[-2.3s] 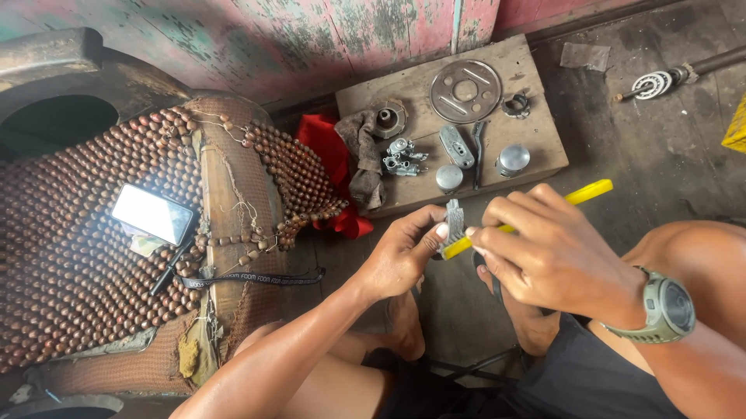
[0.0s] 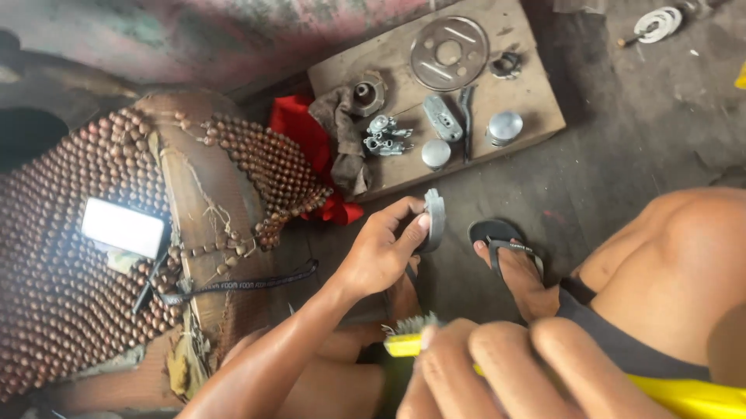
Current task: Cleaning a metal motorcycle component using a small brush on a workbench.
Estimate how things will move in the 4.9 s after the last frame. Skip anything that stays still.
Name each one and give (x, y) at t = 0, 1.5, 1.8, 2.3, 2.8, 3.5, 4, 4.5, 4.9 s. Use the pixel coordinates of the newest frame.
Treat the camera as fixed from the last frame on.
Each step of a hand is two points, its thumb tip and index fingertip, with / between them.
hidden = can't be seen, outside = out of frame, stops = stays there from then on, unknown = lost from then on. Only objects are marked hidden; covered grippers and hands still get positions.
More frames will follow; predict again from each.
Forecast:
yellow-handled wire brush: (559, 382) (512, 192) (516, 190) (512, 199) (507, 210) (513, 200) (517, 194) (510, 202) (510, 202)
right hand: (351, 378)/(404, 402) (463, 213)/(478, 217) (465, 215)/(479, 219) (463, 213)/(480, 221) (463, 225)/(473, 226) (458, 219)/(475, 226) (460, 212)/(478, 220) (458, 214)/(477, 220) (455, 218)/(471, 226)

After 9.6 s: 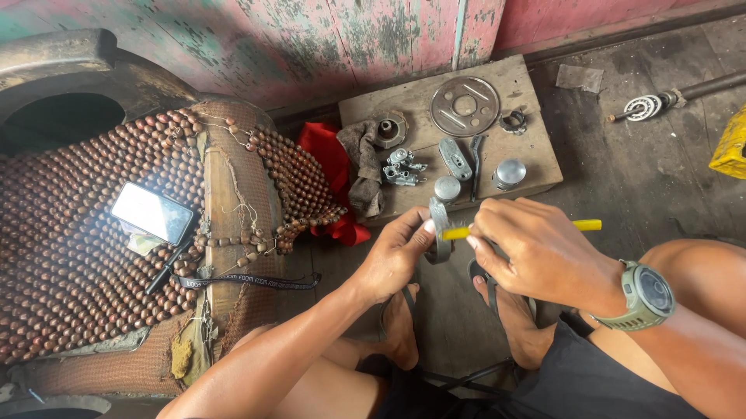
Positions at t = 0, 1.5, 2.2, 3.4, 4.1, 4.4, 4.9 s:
curved grey metal brake shoe: (442, 229) (443, 230) (436, 221) (435, 218) (429, 214) (426, 214) (440, 224)
yellow-handled wire brush: (520, 229) (520, 227) (516, 230) (498, 237) (488, 250) (487, 250) (486, 244)
left hand: (434, 222)/(448, 232) (436, 224)/(440, 235) (432, 220)/(436, 232) (431, 220)/(435, 230) (426, 217)/(435, 220) (422, 216)/(433, 219) (431, 224)/(439, 230)

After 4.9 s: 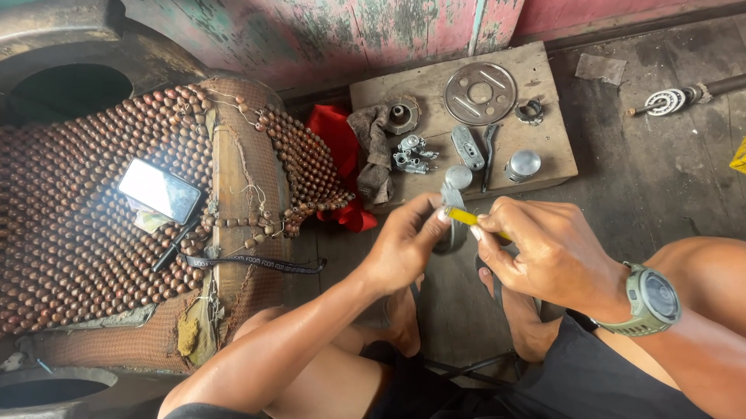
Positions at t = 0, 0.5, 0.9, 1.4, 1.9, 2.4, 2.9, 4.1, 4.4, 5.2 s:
curved grey metal brake shoe: (456, 213) (450, 209) (456, 214) (456, 218) (449, 213) (458, 220) (411, 187) (446, 221) (452, 219) (456, 223)
yellow-handled wire brush: (504, 235) (500, 236) (501, 235) (499, 238) (502, 239) (503, 242) (551, 202) (540, 208) (523, 222) (529, 219)
left hand: (446, 213)/(454, 219) (445, 213)/(453, 214) (448, 216)/(457, 213) (450, 224)/(458, 225) (444, 213)/(452, 217) (448, 215)/(457, 221) (401, 180)/(411, 191) (441, 207)/(450, 220) (443, 211)/(446, 222) (449, 214)/(456, 223)
right hand: (479, 228)/(507, 243) (477, 230)/(505, 241) (481, 229)/(507, 239) (480, 229)/(508, 246) (481, 231)/(509, 246) (477, 237)/(497, 250) (510, 196)/(524, 204) (500, 225)/(502, 230) (483, 249)/(492, 248) (489, 242)/(503, 251)

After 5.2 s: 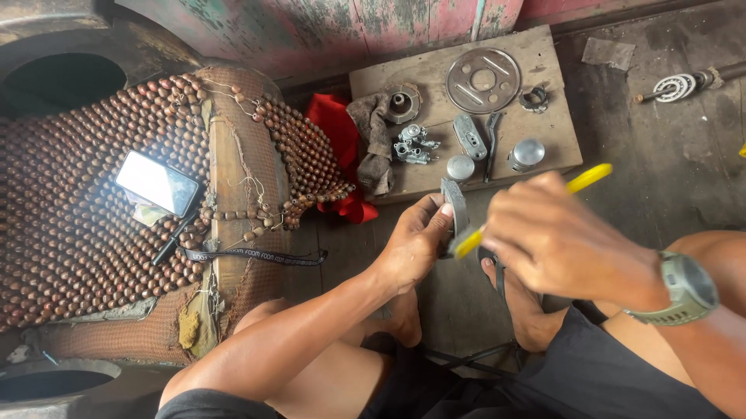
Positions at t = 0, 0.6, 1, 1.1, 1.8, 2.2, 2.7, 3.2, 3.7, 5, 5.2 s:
yellow-handled wire brush: (533, 211) (523, 215) (572, 178) (548, 200) (537, 202) (562, 190) (582, 174) (558, 188) (532, 206) (579, 176) (546, 199)
right hand: (491, 235)/(506, 244) (484, 239)/(500, 242) (508, 210)/(515, 216) (498, 232)/(508, 233) (493, 232)/(507, 236) (504, 222)/(512, 226) (511, 216)/(517, 219) (507, 222)/(514, 222) (493, 236)/(500, 236) (510, 215)/(515, 215) (500, 228)/(505, 227)

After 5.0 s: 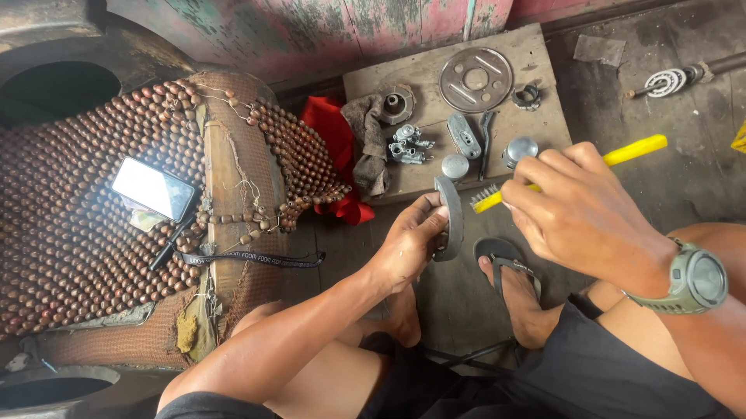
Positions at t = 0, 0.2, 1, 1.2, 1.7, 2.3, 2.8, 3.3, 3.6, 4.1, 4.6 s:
curved grey metal brake shoe: (453, 216) (454, 216) (455, 210) (455, 216) (457, 218) (458, 219) (457, 220) (462, 214) (465, 223) (486, 240) (468, 256)
yellow-handled wire brush: (568, 173) (536, 197) (529, 204) (576, 174) (553, 196) (559, 189) (547, 199) (545, 206) (568, 217) (571, 241) (559, 246)
left hand: (447, 208)/(455, 209) (447, 207)/(456, 207) (448, 207)/(457, 204) (449, 206)/(457, 207) (452, 208)/(459, 210) (451, 206)/(461, 207) (452, 206)/(461, 209) (455, 207)/(466, 206) (457, 209)/(460, 214) (479, 232)/(487, 228) (458, 241)/(468, 242)
right hand: (501, 213)/(507, 213) (492, 226)/(497, 225) (487, 231)/(503, 236) (505, 213)/(513, 214) (500, 222)/(517, 228) (502, 219)/(516, 225) (496, 228)/(508, 228) (498, 232)/(509, 231) (519, 236)/(528, 240) (531, 261)/(539, 269) (516, 261)/(520, 265)

